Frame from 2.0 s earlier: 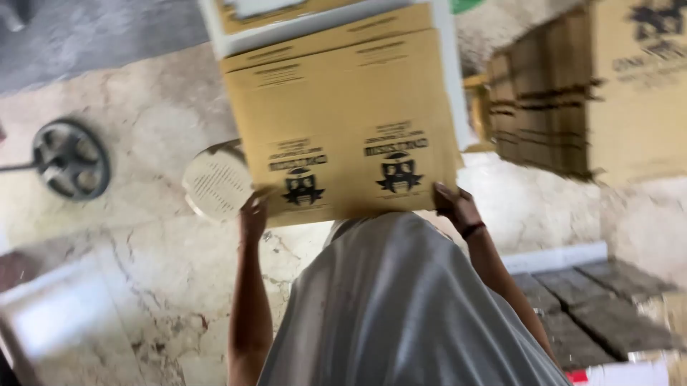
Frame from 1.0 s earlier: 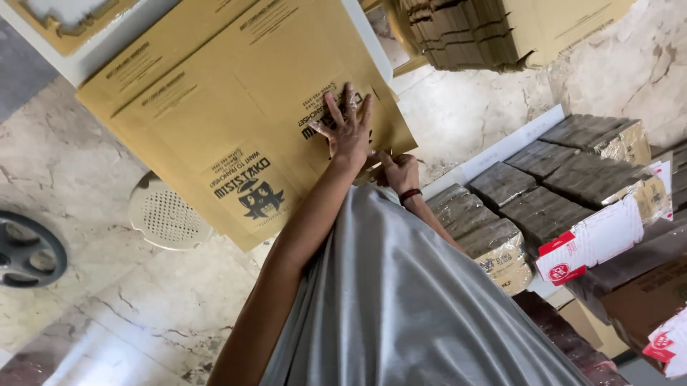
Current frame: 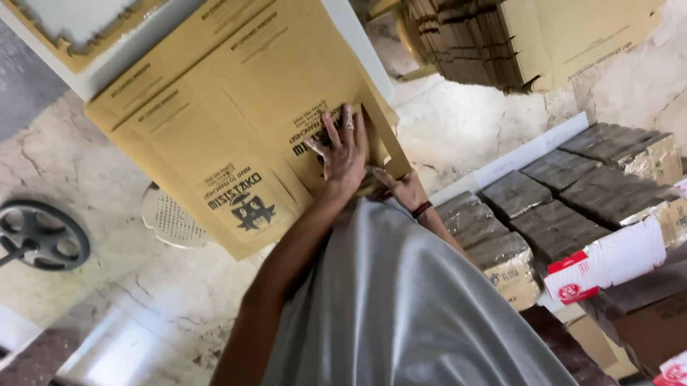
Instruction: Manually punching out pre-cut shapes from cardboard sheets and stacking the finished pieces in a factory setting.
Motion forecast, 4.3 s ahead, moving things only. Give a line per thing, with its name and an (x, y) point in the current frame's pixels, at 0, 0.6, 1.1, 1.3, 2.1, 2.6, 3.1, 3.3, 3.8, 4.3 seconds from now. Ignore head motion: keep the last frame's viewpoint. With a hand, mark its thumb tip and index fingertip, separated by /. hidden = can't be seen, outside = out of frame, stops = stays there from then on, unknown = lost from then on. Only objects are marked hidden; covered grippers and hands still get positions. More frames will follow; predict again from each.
printed die-cut cardboard sheets: (260, 123) (253, 124) (252, 129) (251, 127) (248, 123) (251, 119) (246, 125) (243, 128) (248, 125) (260, 136)
left hand: (358, 166)/(359, 116) (342, 119)/(342, 56) (350, 72)/(300, 24) (354, 77)/(304, 28) (344, 92)/(294, 41) (340, 99)/(301, 46) (329, 97)/(297, 47) (322, 96)/(330, 62) (317, 94)/(331, 65) (307, 101)/(317, 70)
right hand: (373, 159)/(375, 166) (352, 131)/(372, 151) (357, 89)/(357, 112) (352, 95)/(353, 115) (356, 75)/(356, 108) (351, 68)/(349, 95) (334, 62)/(366, 79) (327, 74)/(355, 97) (312, 61)/(340, 90) (445, 123)/(434, 129)

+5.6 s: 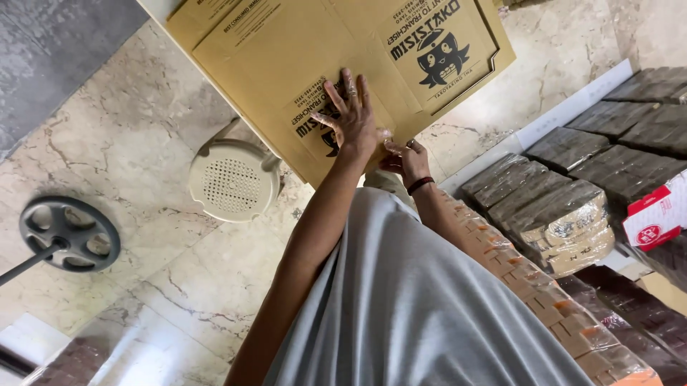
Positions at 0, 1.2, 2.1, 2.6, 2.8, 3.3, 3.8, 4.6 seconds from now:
printed die-cut cardboard sheets: (349, 48) (355, 73) (351, 50) (353, 43) (348, 40) (344, 38) (322, 42) (317, 40)
left hand: (374, 131)/(357, 73) (347, 148)/(332, 94) (295, 178)/(306, 182) (313, 131)/(321, 139) (297, 144)/(309, 156) (269, 136)/(298, 141) (262, 124)/(288, 134) (256, 123)/(280, 134)
right hand: (384, 145)/(401, 150) (357, 183)/(347, 172) (354, 168)/(372, 174) (335, 143)/(334, 140) (323, 156)/(331, 161) (276, 134)/(310, 129) (236, 133)/(282, 133) (246, 125)/(278, 130)

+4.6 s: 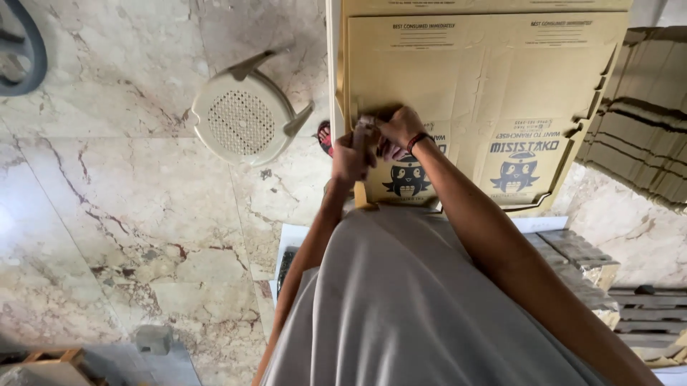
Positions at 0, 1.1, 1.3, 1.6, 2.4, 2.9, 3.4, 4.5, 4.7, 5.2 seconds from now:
printed die-cut cardboard sheets: (474, 110) (480, 117) (478, 122) (468, 125) (466, 135) (473, 129) (468, 122) stops
left hand: (361, 125)/(371, 146) (373, 112)/(377, 121) (369, 132)/(360, 133) (361, 208)/(365, 197) (350, 220)/(334, 209) (455, 129)/(443, 71) (451, 128)/(441, 74) (421, 127)/(433, 73) (441, 123)/(434, 73) (474, 163)/(447, 163)
right hand: (360, 126)/(378, 146) (350, 111)/(365, 113) (358, 108)/(364, 122) (477, 175)/(481, 171) (467, 174)/(480, 192) (476, 155)/(467, 176) (464, 142)/(449, 160) (478, 152)/(462, 166) (467, 149)/(453, 161) (472, 165)/(473, 176)

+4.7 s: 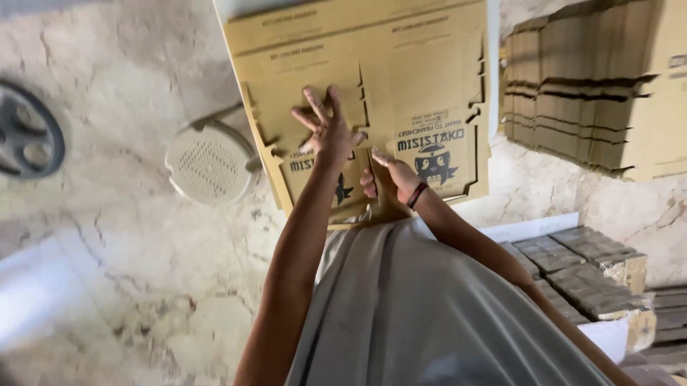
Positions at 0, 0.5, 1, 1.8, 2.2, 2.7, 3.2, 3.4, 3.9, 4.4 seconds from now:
printed die-cut cardboard sheets: (365, 123) (364, 122) (375, 115) (375, 109) (372, 113) (374, 115) (371, 114) (372, 117) (375, 124) (368, 122)
left hand: (354, 131)/(330, 88) (378, 160)/(367, 166) (389, 129)/(376, 144) (374, 129)/(393, 145) (386, 121)/(398, 134) (369, 116)/(387, 139) (383, 121)/(384, 127) (380, 113)/(397, 129) (393, 98)/(398, 127) (398, 136)/(391, 135)
right hand: (371, 148)/(366, 163) (381, 163)/(394, 174) (386, 130)/(411, 144) (385, 128)/(413, 141) (381, 118)/(404, 141) (380, 123)/(399, 134) (382, 126)/(396, 134) (367, 111)/(384, 118) (372, 107)/(378, 107) (419, 118)/(430, 128)

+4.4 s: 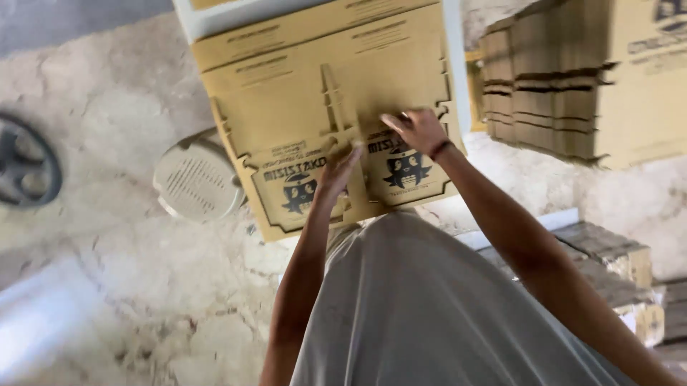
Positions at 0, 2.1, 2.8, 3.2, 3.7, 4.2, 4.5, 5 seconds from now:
printed die-cut cardboard sheets: (337, 129) (343, 141) (330, 122) (332, 119) (339, 120) (337, 119) stops
left hand: (365, 140)/(362, 140) (388, 202)/(385, 201) (252, 214)/(242, 208) (426, 164)/(410, 123) (440, 166)/(425, 113) (437, 172)/(433, 125) (436, 180)/(434, 133) (418, 180)/(435, 133)
right hand: (384, 122)/(399, 132) (472, 144)/(483, 132) (437, 176)/(438, 174) (441, 178)/(444, 177) (444, 179)/(445, 183) (446, 178)/(446, 178) (437, 179)/(442, 181) (438, 181)/(447, 185)

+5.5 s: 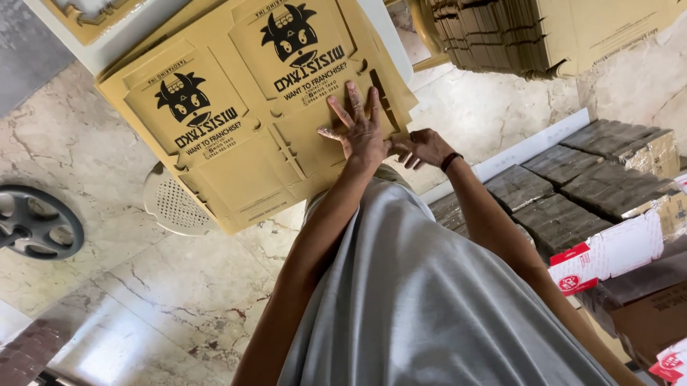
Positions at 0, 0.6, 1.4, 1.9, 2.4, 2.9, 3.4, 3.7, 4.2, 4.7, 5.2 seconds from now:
printed die-cut cardboard sheets: (263, 110) (263, 116) (267, 120) (264, 123) (269, 125) (271, 124) (273, 128) (271, 126) (267, 119) (271, 116) (264, 116)
left hand: (387, 144)/(372, 91) (366, 144)/(369, 100) (354, 160)/(362, 140) (318, 151)/(361, 150) (319, 161)/(357, 140) (316, 166)/(356, 143) (314, 171)/(355, 146) (326, 166)/(355, 123) (320, 149)/(357, 121) (321, 152)/(356, 125) (334, 165)/(348, 127)
right hand: (390, 143)/(399, 154) (394, 166)/(412, 165) (358, 162)/(355, 177) (346, 166)/(342, 181) (320, 193)/(315, 196) (316, 181)/(312, 191) (319, 180)/(316, 197) (322, 178)/(319, 193) (326, 174)/(326, 194) (319, 178)/(318, 186) (340, 167)/(339, 175)

